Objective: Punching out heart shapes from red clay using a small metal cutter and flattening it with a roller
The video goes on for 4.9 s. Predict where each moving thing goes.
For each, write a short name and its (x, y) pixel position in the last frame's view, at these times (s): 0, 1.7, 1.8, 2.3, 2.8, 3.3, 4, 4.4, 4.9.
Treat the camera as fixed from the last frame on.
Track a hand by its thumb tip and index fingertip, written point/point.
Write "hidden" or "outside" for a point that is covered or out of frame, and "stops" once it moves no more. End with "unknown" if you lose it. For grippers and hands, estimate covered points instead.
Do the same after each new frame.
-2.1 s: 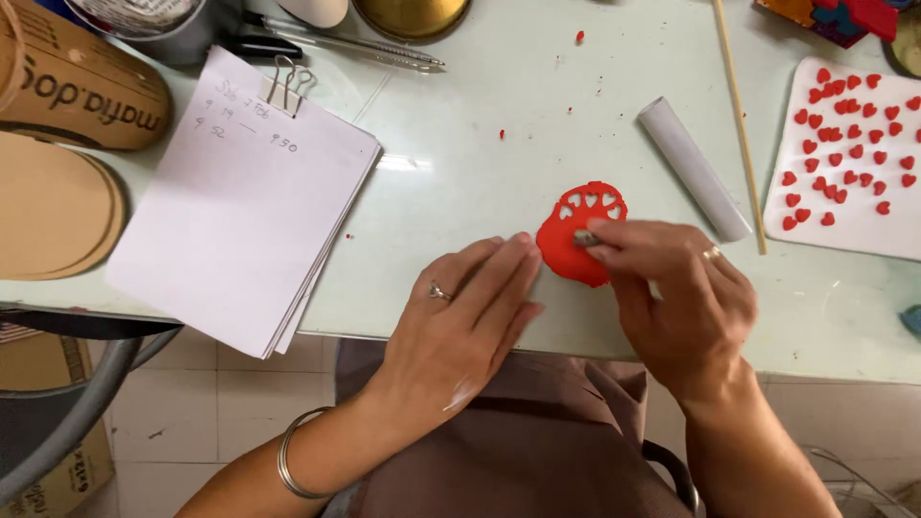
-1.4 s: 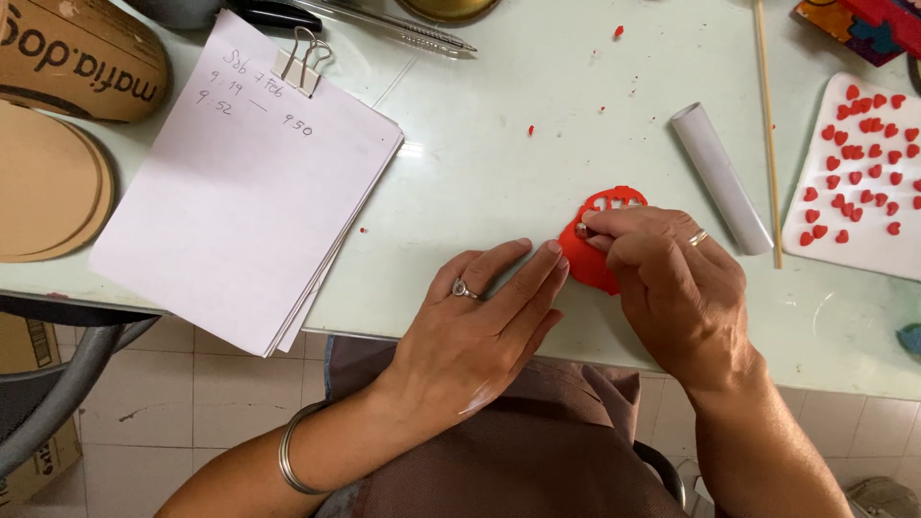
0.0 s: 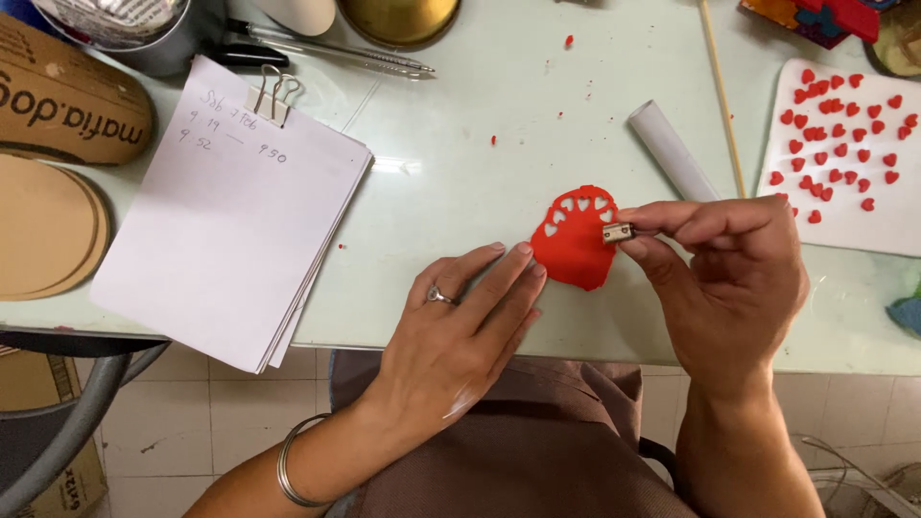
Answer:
small metal heart cutter: (616, 232) hidden hidden (612, 344) (630, 269) hidden hidden hidden hidden
small red clay heart: hidden hidden hidden hidden (581, 280) (583, 286) (592, 288) (599, 300) (624, 308)
right hand: (629, 242)/(691, 239) outside/(691, 484) (695, 480)/(712, 451) (628, 340)/(635, 330) (645, 265)/(616, 264) (577, 294)/(583, 270) (602, 296)/(610, 276) (639, 317)/(627, 296) (635, 317)/(626, 309)

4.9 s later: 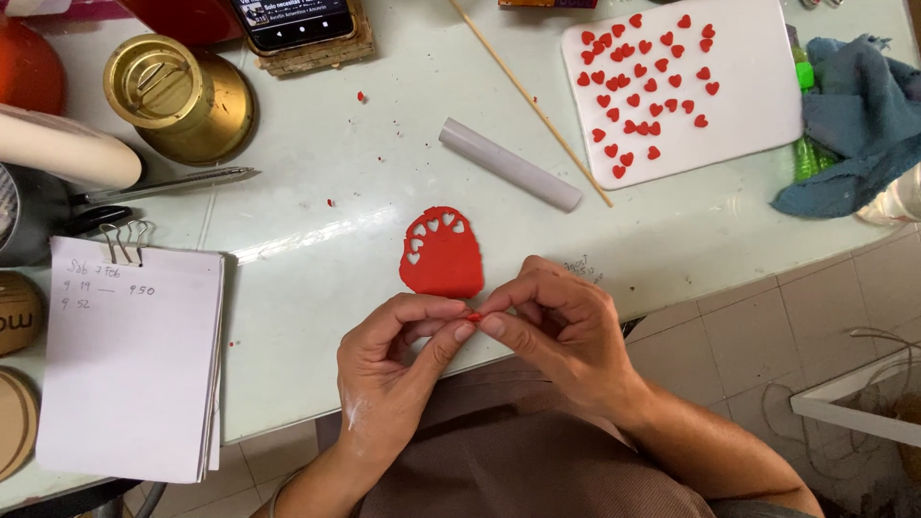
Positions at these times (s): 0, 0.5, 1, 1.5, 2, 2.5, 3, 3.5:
small metal heart cutter: hidden hidden hidden hidden (412, 265) (387, 278) stops
small red clay heart: (475, 315) (640, 173) stops
left hand: (466, 328)/(461, 310) (427, 339)/(422, 325) (363, 328)/(359, 314) (396, 323)/(386, 295) (400, 328)/(390, 297) (397, 333)/(386, 303) stops
right hand: (487, 320)/(482, 314) (647, 172)/(652, 173) (688, 196)/(669, 172) (442, 258)/(436, 251) (422, 267)/(422, 261) (411, 265)/(416, 290) (400, 276)/(400, 291) (413, 267)/(419, 282)

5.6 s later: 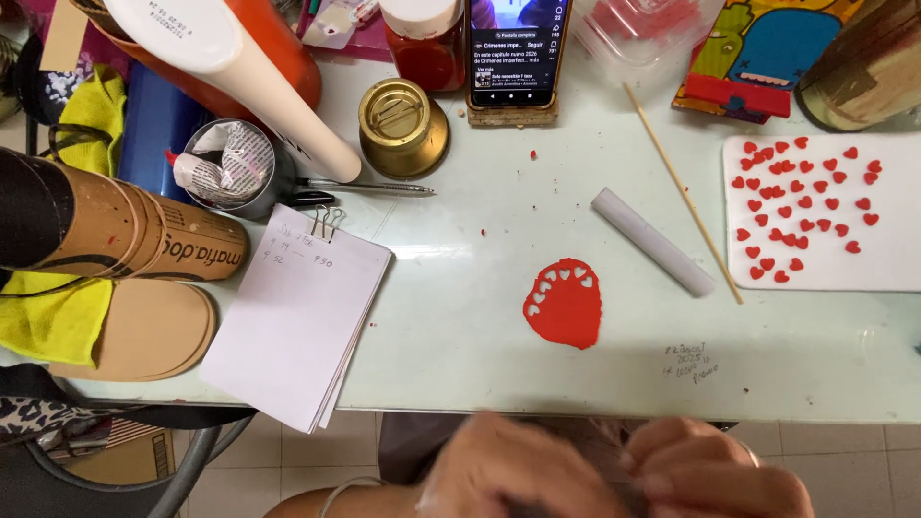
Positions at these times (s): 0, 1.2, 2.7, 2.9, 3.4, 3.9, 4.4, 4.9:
small red clay heart: hidden (566, 355) (572, 342) (603, 342) (779, 255) (781, 252) (778, 255) (775, 257)
left hand: outside (560, 364)/(570, 348) (560, 354)/(562, 345) (559, 362)/(564, 348) (555, 372)/(559, 364) (553, 369)/(559, 364) (536, 362)/(541, 357) (499, 324)/(509, 321)
right hand: outside/(662, 513) (600, 365)/(593, 345) (581, 347)/(579, 340) (611, 348)/(609, 338) (784, 252)/(785, 243) (786, 247)/(789, 245) (844, 279)/(825, 248) (571, 374)/(579, 367)

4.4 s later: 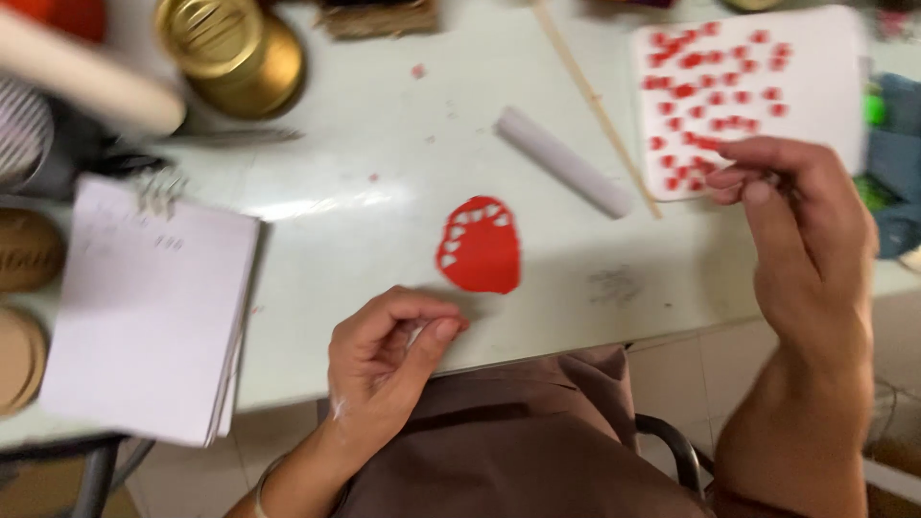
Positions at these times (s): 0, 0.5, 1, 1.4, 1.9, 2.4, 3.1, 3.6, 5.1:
small metal heart cutter: hidden hidden (386, 402) (490, 271) (436, 282) (438, 282) (445, 279) (488, 281) hidden
left hand: (450, 325)/(454, 318) (400, 290)/(412, 284) (402, 293)/(409, 288) (396, 302)/(401, 292) (390, 299)/(391, 293) (392, 301)/(396, 295) (413, 305)/(416, 272) (435, 321)/(428, 283) outside/(474, 516)
right hand: (758, 181)/(739, 148) (492, 327)/(498, 319) (415, 418)/(421, 416) (501, 266)/(517, 274) (466, 276)/(457, 282) (462, 282)/(454, 281) (468, 277)/(462, 271) (498, 290)/(544, 256) (652, 488)/(604, 435)

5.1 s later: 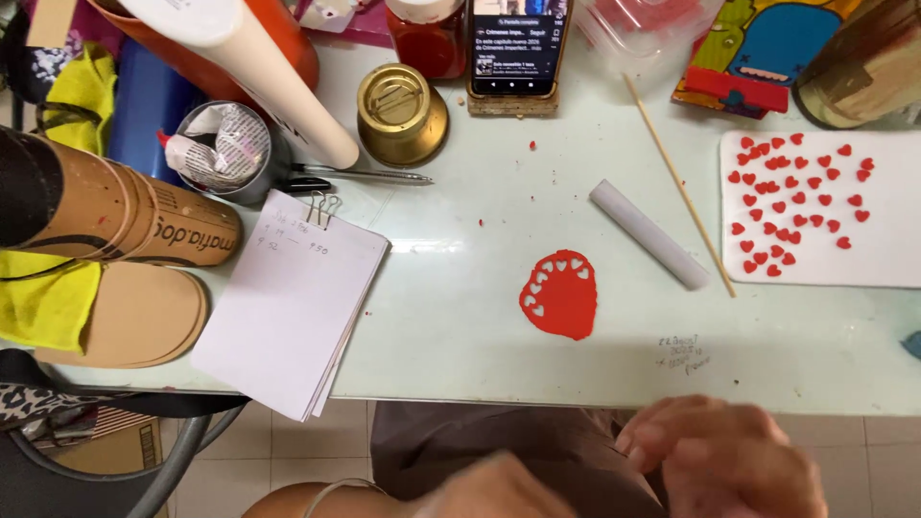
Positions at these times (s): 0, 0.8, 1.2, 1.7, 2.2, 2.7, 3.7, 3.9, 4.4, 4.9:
small red clay heart: hidden (582, 321) (571, 331) (570, 330) (569, 333) (779, 258) (791, 172) hidden hidden hidden
left hand: outside (553, 340)/(565, 320) (567, 343)/(573, 319) (562, 339)/(562, 326) (560, 335)/(561, 338) (552, 341)/(558, 352) (488, 313)/(495, 324) (503, 314)/(509, 319) (480, 280)/(476, 304) (497, 291)/(497, 311)
right hand: (724, 504)/(679, 457) (617, 327)/(593, 314) (601, 336)/(581, 320) (618, 324)/(604, 304) (578, 339)/(572, 333) (786, 258)/(792, 248) (817, 180)/(797, 163) (890, 197)/(848, 204) (820, 262)/(827, 274) (788, 267)/(812, 250)

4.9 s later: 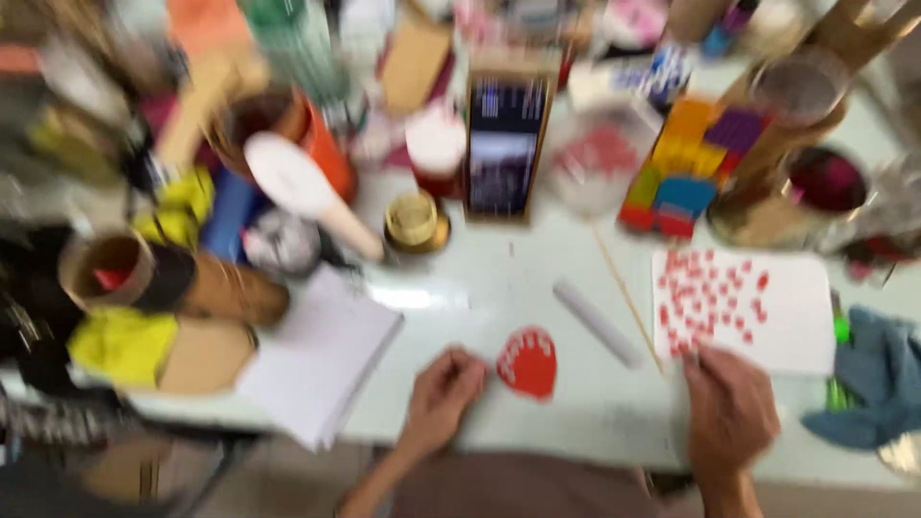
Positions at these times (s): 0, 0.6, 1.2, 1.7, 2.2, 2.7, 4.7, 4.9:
small metal heart cutter: hidden (570, 385) (528, 373) (510, 369) (508, 368) (508, 364) hidden hidden
left hand: (476, 367)/(476, 383) (492, 366)/(488, 353) (511, 399)/(500, 353) (504, 391)/(493, 356) stops
right hand: (690, 363)/(703, 352) (568, 392)/(577, 389) (539, 375)/(533, 379) (516, 372)/(532, 375) (509, 374)/(526, 375) (515, 369)/(533, 366) (606, 442)/(607, 456) outside/(637, 502)

